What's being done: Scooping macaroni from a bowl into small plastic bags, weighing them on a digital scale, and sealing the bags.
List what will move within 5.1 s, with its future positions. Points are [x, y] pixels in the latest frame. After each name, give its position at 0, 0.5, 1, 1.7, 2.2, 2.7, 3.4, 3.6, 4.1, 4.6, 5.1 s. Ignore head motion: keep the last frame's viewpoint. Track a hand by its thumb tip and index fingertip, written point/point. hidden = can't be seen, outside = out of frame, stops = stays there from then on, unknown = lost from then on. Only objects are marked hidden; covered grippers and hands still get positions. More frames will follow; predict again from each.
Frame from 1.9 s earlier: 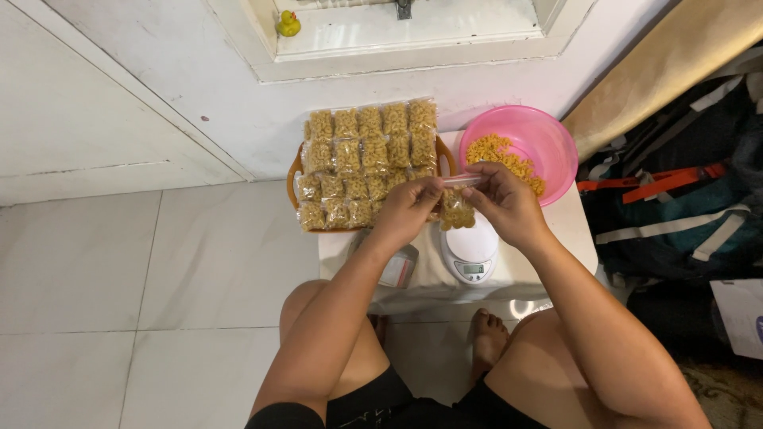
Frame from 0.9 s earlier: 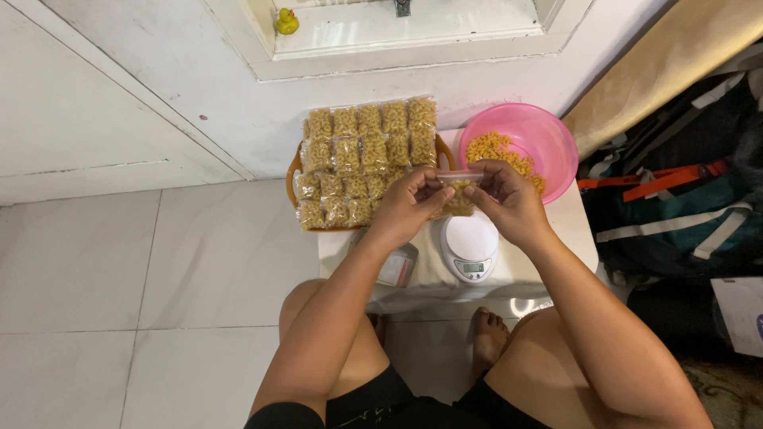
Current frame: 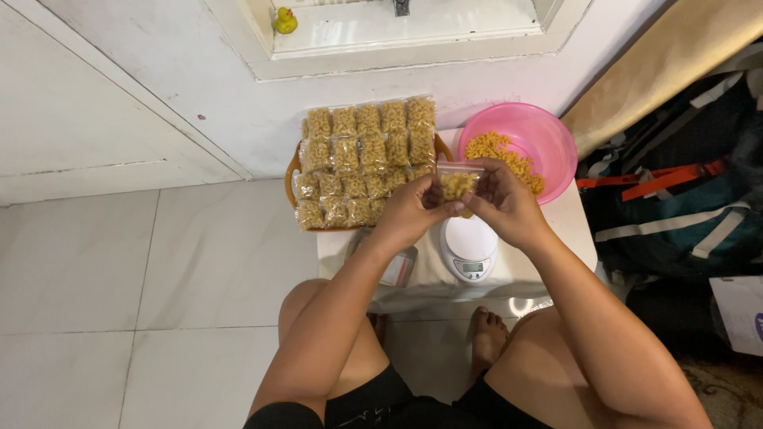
small zip bag of macaroni: [458, 188] [458, 184] [456, 188] [452, 206] [454, 202] [448, 197] [442, 178] [421, 184] [415, 180] stops
left hand: [469, 207]/[449, 194] [461, 197]/[450, 189] [458, 198]/[449, 178] [451, 190]/[446, 161] [441, 181]/[447, 182] [429, 172]/[434, 182] [323, 151]/[324, 140] [316, 161]/[318, 147] [317, 173]/[314, 150] stops
right hand: [464, 202]/[473, 164] [459, 200]/[474, 163] [465, 200]/[473, 160] [469, 186]/[466, 178] [473, 180]/[473, 182] [456, 205]/[458, 170] [448, 185]/[449, 160] [438, 190]/[437, 169] [420, 186]/[422, 167] [425, 182]/[426, 167] [413, 182]/[418, 166]

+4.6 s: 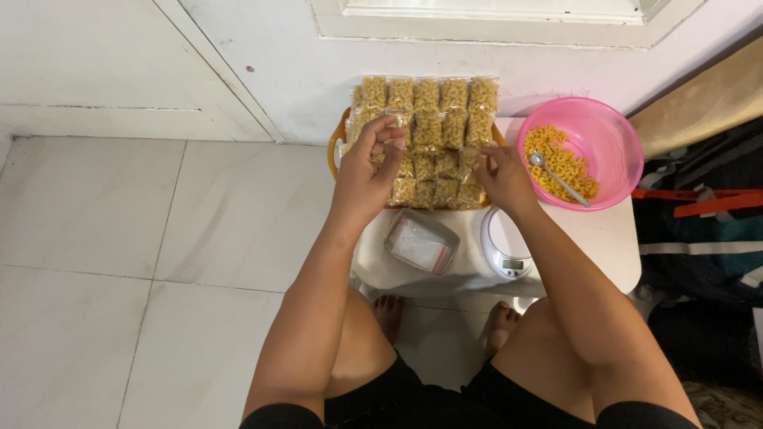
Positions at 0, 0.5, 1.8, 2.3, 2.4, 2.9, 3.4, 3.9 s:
empty clear zip bag: hidden hidden hidden hidden hidden hidden [481, 223] [488, 193]
left hand: [396, 144]/[395, 118] [399, 144]/[396, 119] [408, 153]/[406, 138] [430, 227]/[430, 221] [428, 238]/[430, 227] [424, 237]/[422, 232] [475, 213]/[475, 214] [515, 216]/[501, 207]
right hand: [479, 168]/[482, 153] [468, 167]/[475, 151] [502, 151]/[497, 138] [538, 174]/[534, 158] [542, 180]/[538, 162] [553, 189]/[547, 171] [499, 228]/[492, 212] [500, 214]/[500, 208]

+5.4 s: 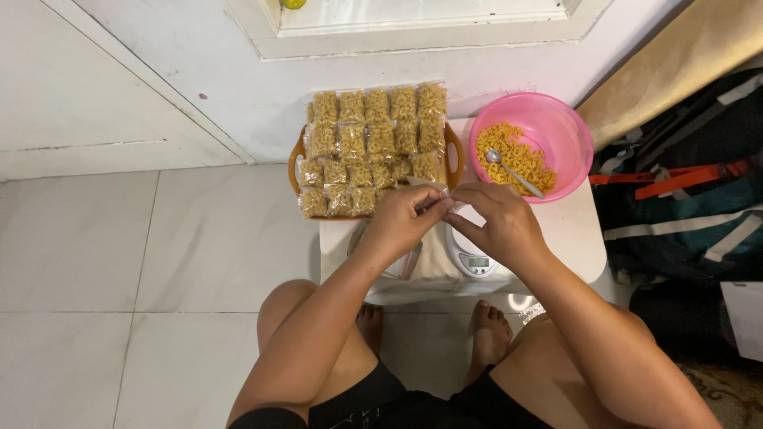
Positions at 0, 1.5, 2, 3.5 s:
empty clear zip bag: [432, 191] [434, 187] [438, 187] [448, 208]
left hand: [449, 202]/[449, 205] [457, 207]/[452, 206] [448, 198]/[453, 199] [448, 211]/[433, 222]
right hand: [444, 213]/[448, 199] [456, 207]/[453, 204] [452, 204]/[455, 200] [464, 197]/[467, 203]

